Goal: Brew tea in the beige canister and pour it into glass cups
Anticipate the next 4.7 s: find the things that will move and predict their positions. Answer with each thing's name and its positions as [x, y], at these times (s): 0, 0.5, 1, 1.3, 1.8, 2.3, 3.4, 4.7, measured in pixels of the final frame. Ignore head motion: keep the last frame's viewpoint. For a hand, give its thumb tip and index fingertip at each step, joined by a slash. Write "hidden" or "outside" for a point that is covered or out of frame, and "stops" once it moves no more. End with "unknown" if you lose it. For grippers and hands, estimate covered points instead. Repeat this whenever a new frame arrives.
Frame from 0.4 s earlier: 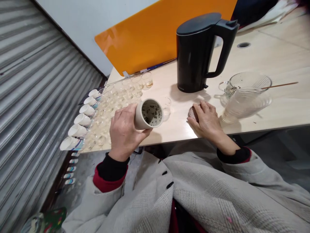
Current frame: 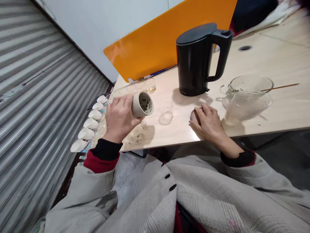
beige ceramic canister: [142, 104] [152, 97] [149, 98] [144, 98] [169, 129] [173, 130] [165, 133] [160, 88]
round wooden lid: [195, 117] [195, 117] [195, 117] [195, 117] [197, 118] [199, 118] [164, 129] [159, 76]
left hand: [141, 117]/[136, 97] [146, 106]/[150, 88] [148, 109]/[144, 90] [151, 108]/[139, 94] [176, 141]/[157, 120] [179, 140]/[164, 122] [182, 140]/[167, 122] [182, 143]/[172, 124]
right hand: [191, 120]/[194, 110] [191, 120]/[194, 110] [191, 120]/[193, 111] [191, 120]/[193, 110] [191, 121]/[195, 109] [193, 121]/[196, 107] [162, 138]/[158, 120] [159, 85]/[157, 69]

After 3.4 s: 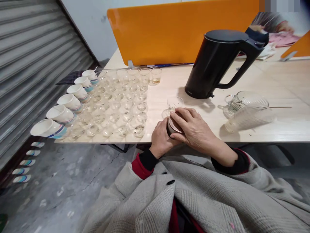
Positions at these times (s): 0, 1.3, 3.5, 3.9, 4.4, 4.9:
beige ceramic canister: [171, 129] [177, 79] [170, 88] stops
round wooden lid: [175, 125] [180, 66] [171, 80] stops
black electric kettle: [213, 65] [213, 65] [210, 67] [208, 68] [207, 68] [208, 70]
left hand: [187, 139]/[173, 118] [186, 142]/[177, 121] [176, 123]/[168, 104] [177, 124]/[176, 104] [175, 119]/[176, 104] [173, 115]/[177, 106]
right hand: [169, 134]/[168, 114] [173, 76]/[175, 59] [237, 55]/[237, 59] [230, 54]/[231, 60] [228, 53]/[232, 56] [232, 45]/[239, 53]

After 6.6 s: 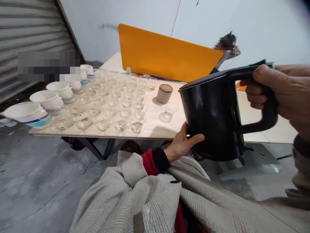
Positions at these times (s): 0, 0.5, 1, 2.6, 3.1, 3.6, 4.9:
black electric kettle: [212, 116] [210, 120] [206, 117] [202, 118] [208, 116] [225, 88] [196, 83]
left hand: [207, 134]/[197, 122] [203, 132]/[201, 126] [200, 128]/[199, 126] [198, 126]/[200, 128] [202, 130]/[198, 125] [187, 125]/[181, 114] [170, 124]/[170, 119]

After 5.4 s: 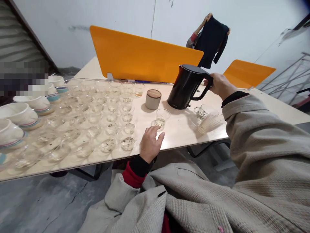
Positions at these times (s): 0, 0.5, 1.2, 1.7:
left hand: [162, 133]/[162, 128] [160, 133]/[160, 127] [158, 129]/[153, 114] [157, 131]/[153, 116]

